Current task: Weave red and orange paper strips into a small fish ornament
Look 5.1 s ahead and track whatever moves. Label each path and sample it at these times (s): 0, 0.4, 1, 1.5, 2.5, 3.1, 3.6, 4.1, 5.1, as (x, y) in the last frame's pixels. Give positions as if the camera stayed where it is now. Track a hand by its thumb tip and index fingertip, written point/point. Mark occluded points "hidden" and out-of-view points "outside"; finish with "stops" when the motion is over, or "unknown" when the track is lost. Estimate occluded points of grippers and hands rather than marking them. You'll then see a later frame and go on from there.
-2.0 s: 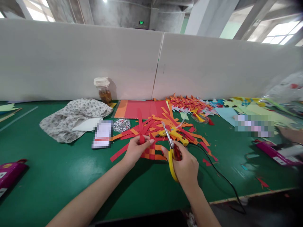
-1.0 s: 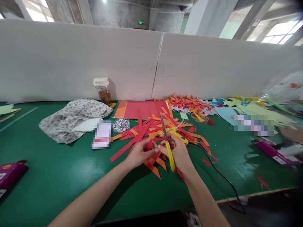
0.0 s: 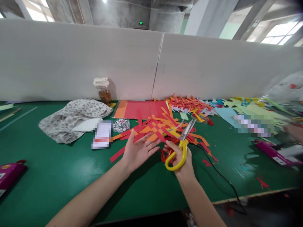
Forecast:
yellow and red handled scissors: (181, 146) (176, 147) (174, 147) (171, 149) (163, 156) stops
woven red and orange paper fish: (154, 128) (151, 134) (153, 136) (145, 130) stops
left hand: (137, 129)/(152, 134) (158, 147)/(152, 141) (159, 148)/(153, 146) (151, 139)/(146, 139) (152, 141)/(149, 143) (154, 142)/(151, 141) (155, 143)/(150, 143) (155, 143)/(151, 142) (154, 143)/(147, 143)
right hand: (167, 141)/(171, 140) (162, 144)/(167, 139) (160, 146)/(166, 138) (160, 146)/(169, 137) (157, 158)/(164, 144) (157, 158)/(165, 144) (158, 157)/(165, 145) (158, 157)/(164, 147) (157, 157)/(165, 149)

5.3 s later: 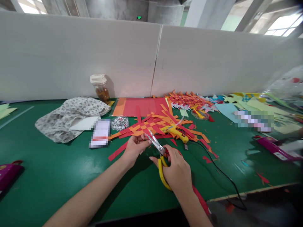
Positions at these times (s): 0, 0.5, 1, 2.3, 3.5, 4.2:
yellow and red handled scissors: (162, 155) (162, 155) (162, 154) (167, 151) (172, 150) (182, 147)
woven red and orange paper fish: (143, 127) (142, 127) (142, 128) (145, 128) (146, 133) (160, 138)
left hand: (152, 141)/(145, 141) (152, 140)/(142, 141) (152, 141)/(143, 144) (153, 139)/(142, 142) (156, 143)/(153, 142) (161, 155)/(160, 153)
right hand: (155, 156)/(164, 147) (154, 156)/(164, 147) (154, 156)/(163, 147) (159, 152)/(170, 143) (165, 150)/(176, 139) (167, 148)/(178, 140)

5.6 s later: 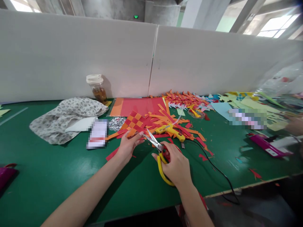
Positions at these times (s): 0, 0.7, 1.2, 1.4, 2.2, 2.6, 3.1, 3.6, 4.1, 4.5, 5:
woven red and orange paper fish: (135, 123) (142, 126) stops
left hand: (144, 133)/(141, 132) (148, 138)/(144, 136) (150, 140)/(145, 136) (149, 140)/(144, 136) (150, 140)/(146, 136) (149, 140)/(146, 137) (149, 140)/(146, 137) (147, 137)/(148, 137) (148, 137)/(149, 138) stops

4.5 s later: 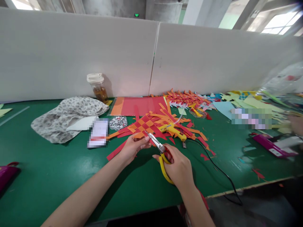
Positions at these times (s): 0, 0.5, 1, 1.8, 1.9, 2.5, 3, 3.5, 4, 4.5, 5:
yellow and red handled scissors: (162, 153) (163, 153) (165, 150) (162, 152) (162, 152) (171, 148) (167, 147) (168, 147) (169, 147) (179, 148) (176, 148)
woven red and orange paper fish: (143, 125) (144, 125) (140, 122) (143, 123) (143, 123) (153, 131) (160, 140) (160, 140) (159, 138) (149, 127) (157, 133)
left hand: (149, 138)/(149, 138) (150, 139)/(150, 139) (145, 132)/(145, 134) (144, 131)/(145, 133) (144, 132)/(145, 133) (152, 140)/(151, 142) (158, 148)/(157, 150) (159, 149)/(157, 152) (158, 147)/(156, 150) (147, 135)/(147, 137) (156, 142)/(153, 145)
right hand: (159, 154)/(163, 147) (158, 154)/(163, 145) (160, 151)/(166, 143) (157, 153)/(163, 144) (157, 153)/(164, 144) (165, 149)/(169, 140) (161, 150)/(166, 139) (161, 151)/(166, 140) (162, 150)/(167, 140) (169, 148)/(178, 140) (167, 147)/(175, 140)

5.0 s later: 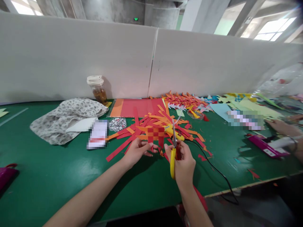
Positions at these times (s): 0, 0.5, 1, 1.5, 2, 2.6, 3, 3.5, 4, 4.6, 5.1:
yellow and red handled scissors: (174, 148) (178, 149) (192, 150) (171, 154) (167, 151) (161, 153) (161, 154) stops
woven red and orange paper fish: (156, 134) (163, 140) (174, 140) (158, 146) (150, 144) (149, 148) (149, 149) (149, 151) stops
left hand: (155, 143)/(152, 146) (159, 151)/(156, 150) (156, 148)/(155, 146) (152, 142)/(149, 140) (147, 136)/(144, 136) (148, 140)/(147, 141) (148, 142)/(148, 141) (148, 143)/(147, 141) (149, 144)/(148, 142) (151, 143)/(148, 143) (151, 143)/(149, 144)
right hand: (165, 148)/(173, 141) (168, 148)/(177, 141) (178, 147)/(189, 142) (161, 154)/(168, 144) (160, 151)/(169, 137) (157, 154)/(162, 138) (156, 156)/(160, 139) (155, 157)/(160, 139) (154, 158)/(159, 142) (154, 158)/(158, 144) (156, 157)/(158, 145)

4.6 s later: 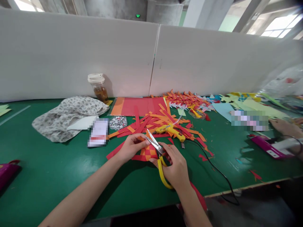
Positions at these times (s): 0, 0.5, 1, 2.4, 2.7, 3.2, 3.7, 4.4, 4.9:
yellow and red handled scissors: (161, 154) (161, 155) (161, 154) (169, 150) (168, 150) (168, 150) (168, 150) (159, 152) (161, 152)
woven red and orange paper fish: (150, 151) (150, 151) (151, 151) (150, 150) (149, 150) (150, 150) (151, 145) (149, 138) (152, 140)
left hand: (151, 143)/(148, 142) (151, 143)/(149, 143) (152, 145)/(149, 145) (151, 140)/(149, 140) (150, 139)/(149, 141) (150, 140)/(149, 142) (147, 142)/(146, 137) (145, 134)/(143, 132) (147, 137)/(144, 135)
right hand: (154, 157)/(158, 143) (156, 156)/(159, 145) (155, 157)/(159, 144) (163, 150)/(169, 143) (163, 150)/(169, 143) (162, 151)/(168, 142) (163, 151)/(169, 143) (155, 154)/(161, 142) (156, 154)/(161, 141)

